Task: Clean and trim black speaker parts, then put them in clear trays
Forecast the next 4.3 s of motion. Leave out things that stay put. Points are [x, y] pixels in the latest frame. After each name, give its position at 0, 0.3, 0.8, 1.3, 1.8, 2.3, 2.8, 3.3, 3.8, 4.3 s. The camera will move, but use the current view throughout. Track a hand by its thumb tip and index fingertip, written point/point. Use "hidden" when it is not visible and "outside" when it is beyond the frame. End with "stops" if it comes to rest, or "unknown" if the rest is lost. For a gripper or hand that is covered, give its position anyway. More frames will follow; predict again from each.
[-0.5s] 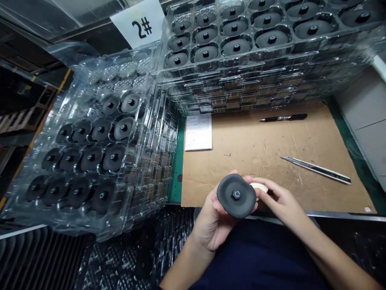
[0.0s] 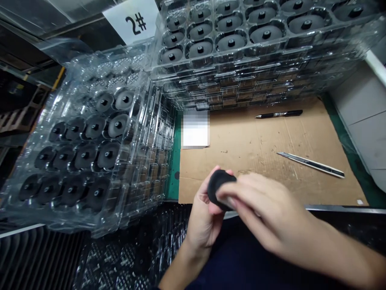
black oval speaker part: [222, 190] [224, 194] [229, 207] [231, 199] [222, 188] [224, 192] [231, 202] [227, 199] [233, 203] hidden
cream wedge-shaped sponge: [251, 181] [249, 179] [244, 176] [257, 182] [224, 217] [236, 206] [244, 198] [250, 193] [236, 186] hidden
left hand: [227, 199]/[220, 168] [218, 218]/[220, 171] [216, 218]/[234, 184] [215, 203]/[233, 178] [224, 195]/[221, 171] [217, 200]/[221, 171] [227, 205]/[232, 187] [209, 199]/[230, 178] [225, 199]/[236, 181] unknown
right hand: [228, 207]/[212, 199] [246, 207]/[230, 197] [252, 179]/[241, 169] [259, 181]/[252, 173] [230, 211]/[211, 200] [249, 214]/[226, 203] [239, 183]/[224, 181] [251, 193]/[242, 189] [244, 192]/[225, 188] [241, 188]/[223, 186]

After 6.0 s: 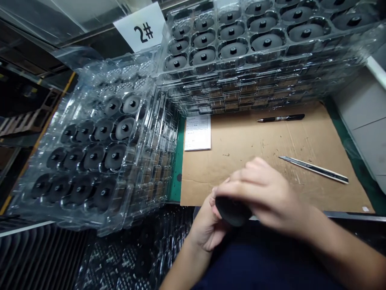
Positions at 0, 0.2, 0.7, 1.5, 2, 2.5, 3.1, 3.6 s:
black oval speaker part: [233, 208] [228, 204] [227, 201] [216, 202] [222, 190] [219, 191] [210, 194] [213, 192]
cream wedge-shaped sponge: hidden [250, 168] [258, 175] [246, 187] [205, 200] [231, 182] [246, 200] [247, 196]
left hand: [228, 204]/[232, 185] [215, 209]/[229, 181] [214, 203]/[231, 181] [200, 208]/[218, 182] [215, 197]/[219, 175] [209, 208]/[211, 172] [199, 206]/[205, 174] [202, 202]/[208, 174]
right hand: [240, 188]/[223, 187] [252, 170]/[243, 166] [258, 179]/[250, 171] [251, 184]/[242, 181] [227, 206]/[212, 192] [242, 200]/[228, 188] [253, 202]/[240, 194] [250, 195]/[241, 186]

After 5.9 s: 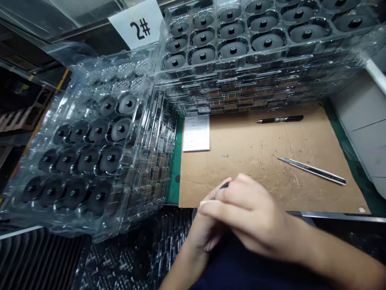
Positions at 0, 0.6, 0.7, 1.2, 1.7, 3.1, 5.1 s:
black oval speaker part: [224, 193] [227, 202] [227, 201] [225, 195] [229, 188] outside outside
cream wedge-shaped sponge: [207, 204] [237, 177] [237, 177] [236, 176] [241, 176] stops
left hand: [226, 198]/[226, 186] [209, 203]/[227, 184] [206, 200]/[229, 184] [208, 191]/[220, 169] [239, 205]/[202, 166] outside [216, 193]/[216, 173]
right hand: [224, 208]/[207, 206] [239, 177]/[235, 174] [239, 177]/[235, 175] [240, 178]/[235, 174] [256, 180]/[250, 167] [209, 152]/[211, 153] unknown

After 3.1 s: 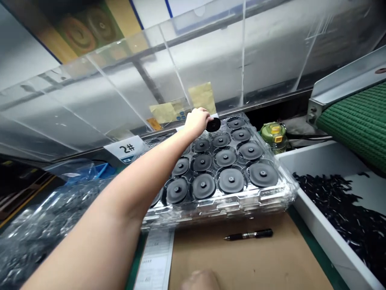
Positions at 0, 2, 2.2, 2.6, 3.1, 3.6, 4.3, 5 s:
black oval speaker part: [213, 124] [222, 131] stops
left hand: [213, 120]/[210, 122] outside outside outside outside outside outside outside

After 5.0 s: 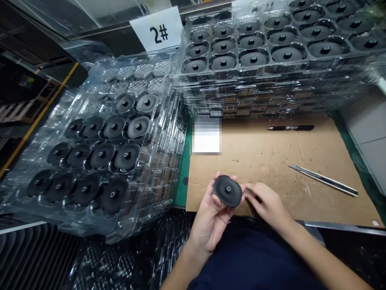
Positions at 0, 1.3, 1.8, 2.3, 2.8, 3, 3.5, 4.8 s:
black oval speaker part: [228, 190] [248, 201] [248, 201] [241, 182] [240, 181] [235, 182] [240, 190] [253, 211]
cream wedge-shaped sponge: [244, 192] [241, 192] [264, 172] [262, 176] [262, 176] [262, 176] [263, 181] hidden
left hand: [218, 194]/[220, 176] [257, 212]/[249, 182] [240, 205]/[246, 181] [231, 186]/[239, 168] [228, 183]/[238, 168] [226, 184]/[235, 170] [232, 190]/[238, 174] [254, 214]/[252, 189]
right hand: [248, 193]/[242, 189] [270, 207]/[250, 200] [265, 172]/[256, 167] unknown

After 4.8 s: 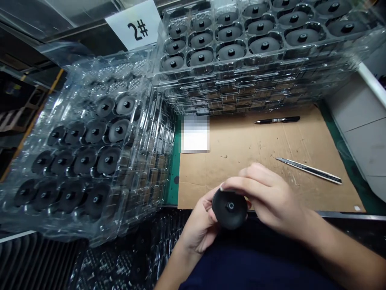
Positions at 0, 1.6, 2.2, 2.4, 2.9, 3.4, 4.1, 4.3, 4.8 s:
black oval speaker part: [230, 207] [226, 210] [223, 197] [226, 193] [223, 200] [224, 211] [223, 199] [220, 199] [218, 196]
cream wedge-shaped sponge: hidden [210, 199] [251, 174] [212, 193] [234, 196] [252, 190] [213, 198] [231, 199] [252, 199]
left hand: [228, 210]/[231, 184] [216, 209]/[228, 194] [210, 206]/[221, 178] [220, 201]/[223, 175] [217, 218]/[219, 177] [205, 218]/[227, 186] [214, 215]/[215, 179] [215, 216]/[216, 178] [203, 205]/[218, 177]
right hand: [240, 197]/[221, 196] [236, 198]/[218, 199] [253, 179]/[246, 170] [238, 207]/[223, 195] [246, 210]/[229, 201] [252, 186]/[245, 180] [247, 206]/[226, 201] [243, 208]/[223, 201] [254, 194]/[245, 189]

